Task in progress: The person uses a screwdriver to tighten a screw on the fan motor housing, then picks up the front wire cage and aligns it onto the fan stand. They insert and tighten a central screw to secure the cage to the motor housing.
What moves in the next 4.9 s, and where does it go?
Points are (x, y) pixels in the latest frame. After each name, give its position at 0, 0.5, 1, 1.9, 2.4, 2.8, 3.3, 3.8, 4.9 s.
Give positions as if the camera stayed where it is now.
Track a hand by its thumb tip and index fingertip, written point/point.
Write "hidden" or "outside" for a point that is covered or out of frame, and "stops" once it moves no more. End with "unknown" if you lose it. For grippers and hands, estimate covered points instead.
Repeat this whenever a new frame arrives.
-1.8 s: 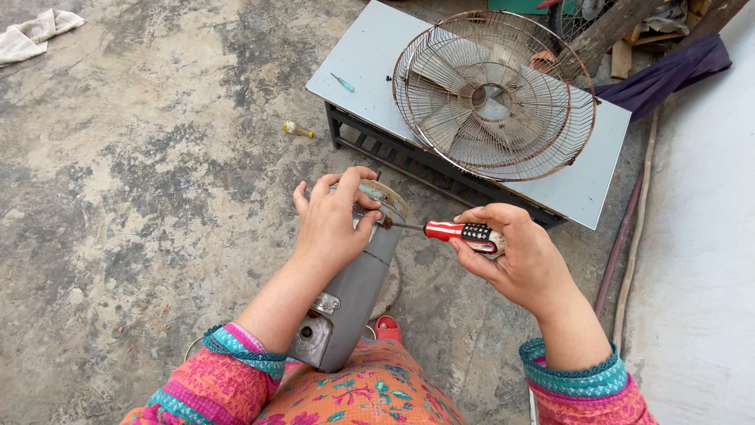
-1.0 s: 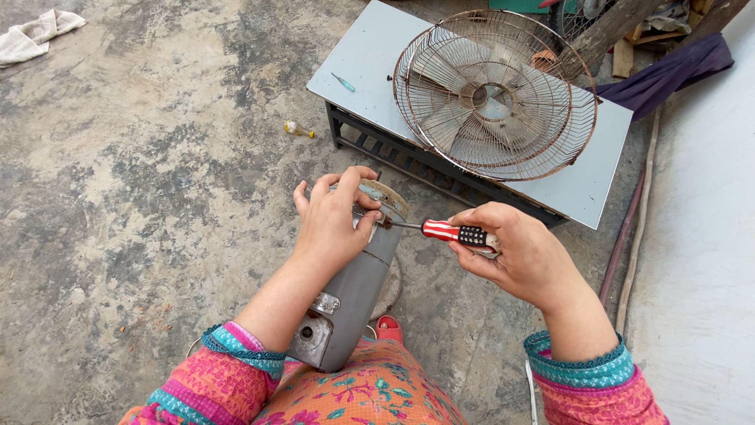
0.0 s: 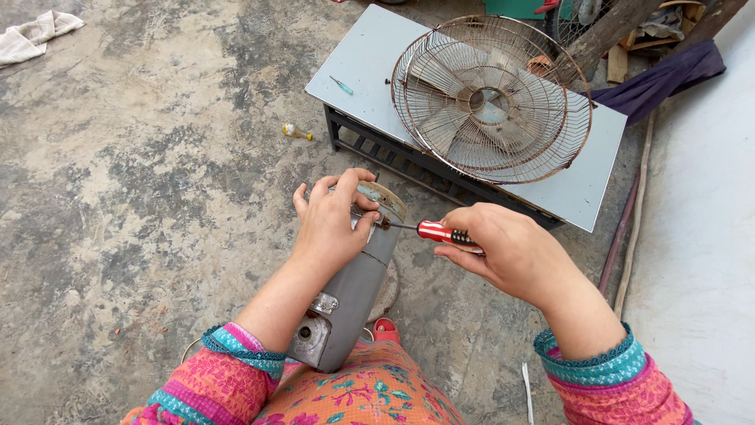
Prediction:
red and black handled screwdriver: (438, 233) (442, 230) (443, 233) (443, 230) (437, 225) (442, 229) (479, 231) (500, 229) (283, 232)
left hand: (372, 216)/(371, 177) (374, 217)/(371, 181) (373, 217)/(367, 181) (373, 217)/(367, 184) (372, 218)/(367, 184) (373, 218)/(368, 184) (372, 217)/(368, 187) (353, 226)/(338, 198) (89, 258)/(55, 233)
right hand: (439, 253)/(450, 220) (442, 241)/(461, 210) (452, 238)/(472, 214) (451, 248)/(469, 202) (445, 234)/(461, 192) (458, 240)/(465, 206) (496, 240)/(521, 210) (534, 244)/(566, 224) (289, 256)/(317, 246)

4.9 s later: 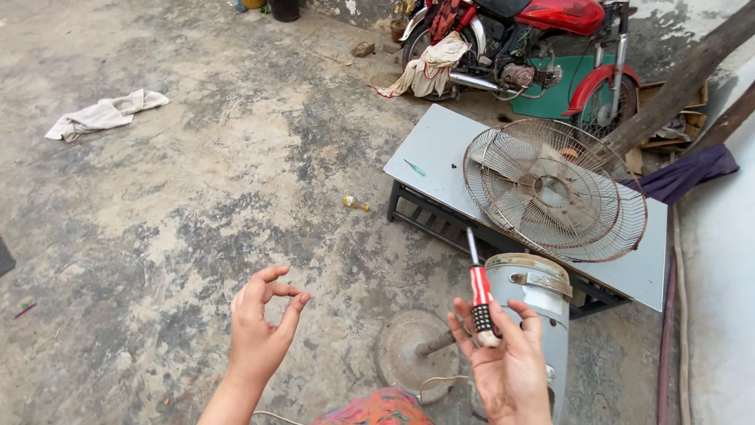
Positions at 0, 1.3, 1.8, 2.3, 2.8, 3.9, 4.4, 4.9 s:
red and black handled screwdriver: (480, 287) (466, 142) (446, 123) (445, 95) (430, 118) (428, 148) (444, 134) (444, 134)
left hand: (302, 298)/(283, 272) (387, 153)/(387, 126) (421, 120)/(424, 101) (443, 97)/(438, 84) (431, 121)/(425, 107) (425, 153)/(426, 137) (451, 126)/(450, 106) (486, 119)/(486, 96)
right hand: (497, 308)/(511, 301) (462, 146)/(489, 147) (442, 123)/(470, 125) (438, 96)/(464, 97) (446, 115)/(468, 116) (468, 153)/(487, 159) (496, 136)/(521, 142) (557, 166)/(594, 174)

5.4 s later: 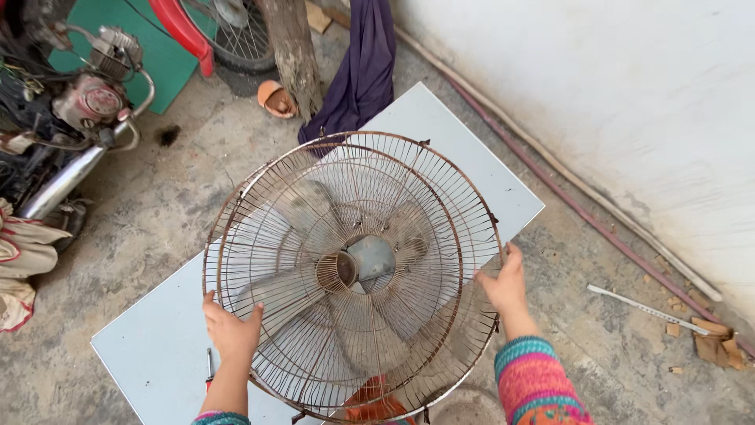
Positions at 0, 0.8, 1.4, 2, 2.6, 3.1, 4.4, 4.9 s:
rusty wire fan cage with rim clips: (363, 266) (382, 282) (423, 321) outside outside outside outside outside
left hand: (261, 304)/(207, 292) (261, 286)/(210, 277) (254, 308)/(194, 269) (363, 323)/(308, 247) (549, 422)/(521, 312) outside outside outside
right hand: (475, 272)/(513, 241) (512, 258)/(558, 241) (647, 395)/outside unknown

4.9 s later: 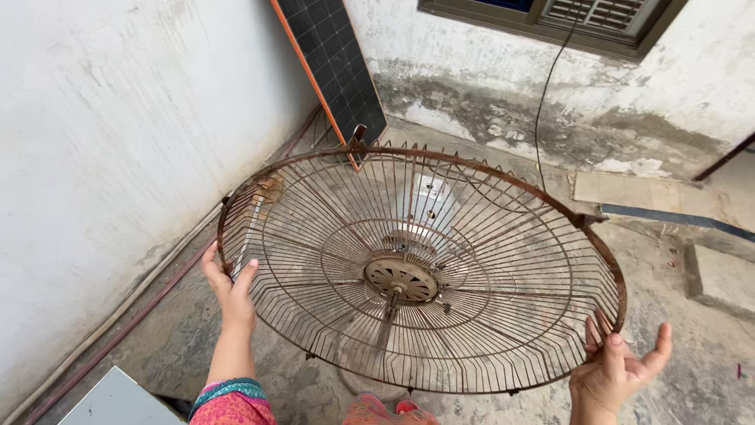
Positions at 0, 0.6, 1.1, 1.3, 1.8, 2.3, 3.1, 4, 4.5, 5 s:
rusty wire fan cage with rim clips: (407, 275) (411, 285) (416, 286) (418, 282) (427, 251) (420, 238) (384, 253) (406, 218) (401, 230) (403, 246)
left hand: (254, 262)/(218, 243) (255, 257)/(220, 248) (243, 241)/(221, 225) (250, 233)/(214, 209) (417, 222)/(388, 191) (414, 183)/(416, 181) (436, 186)/(450, 196) (310, 162)/(313, 175) (286, 171)/(295, 181) (284, 173)/(288, 178)
right hand: (613, 332)/(663, 331) (617, 348)/(677, 344) (604, 330)/(660, 301) (585, 294)/(649, 265) (544, 279)/(539, 239) (563, 269)/(521, 260) (602, 292)/(550, 292) (475, 219)/(500, 150) (491, 261)/(494, 181) (576, 269)/(537, 250)

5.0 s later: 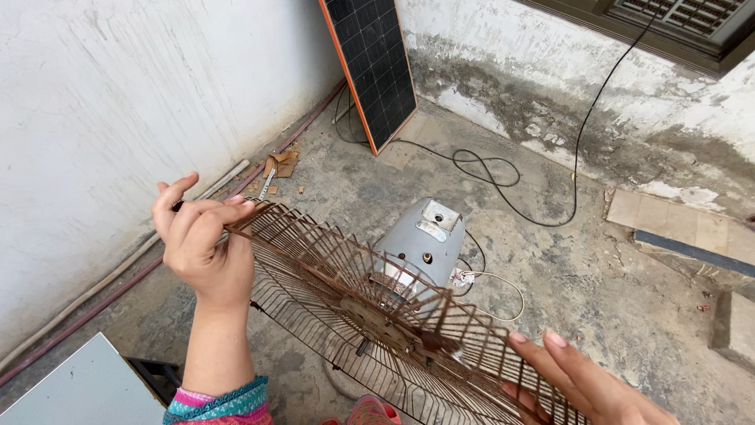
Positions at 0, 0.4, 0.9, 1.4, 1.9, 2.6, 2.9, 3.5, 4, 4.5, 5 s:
rusty wire fan cage with rim clips: (373, 316) (370, 327) (357, 341) (340, 332) (383, 353) (486, 370) (420, 407) outside outside outside (344, 385)
left hand: (248, 203)/(249, 212) (275, 243)/(248, 233) (319, 308)/(326, 297) (376, 346)/(388, 330) (410, 344)/(419, 337) outside/(410, 368) (441, 414)/outside outside outside outside (284, 388)/(189, 403)
right hand: (588, 387)/(544, 342) (490, 371)/(507, 303) (578, 414)/(583, 347) outside/(614, 405) outside/(595, 420) outside/(563, 384) outside/(506, 360) outside (388, 355)/(382, 310) (299, 306)/(272, 277) (314, 321)/(261, 304)

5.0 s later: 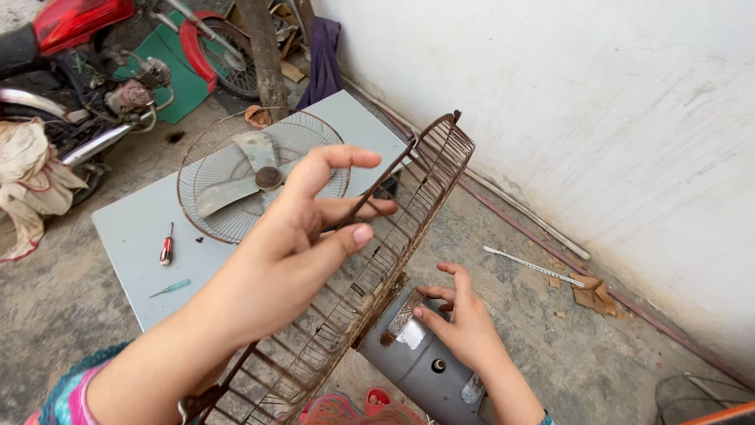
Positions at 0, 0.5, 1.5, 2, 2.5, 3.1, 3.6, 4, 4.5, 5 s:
rusty wire fan cage with rim clips: (354, 289) (364, 304) (358, 285) (342, 284) (351, 307) (353, 310) (351, 327) (341, 308) (341, 301) (353, 334)
left hand: (366, 232)/(374, 164) (430, 193)/(434, 133) (364, 177)/(375, 147) (185, 418)/(186, 378) (208, 423)/(216, 389) outside/(214, 418) outside outside/(255, 408) outside outside
right hand: (417, 311)/(440, 264) (417, 313)/(442, 272) (432, 146)/(432, 94) (441, 133)/(450, 76) (441, 121)/(465, 56) (424, 115)/(446, 50) (435, 119)/(463, 59) (427, 241)/(465, 181) (428, 208)/(488, 135) (458, 193)/(444, 103)

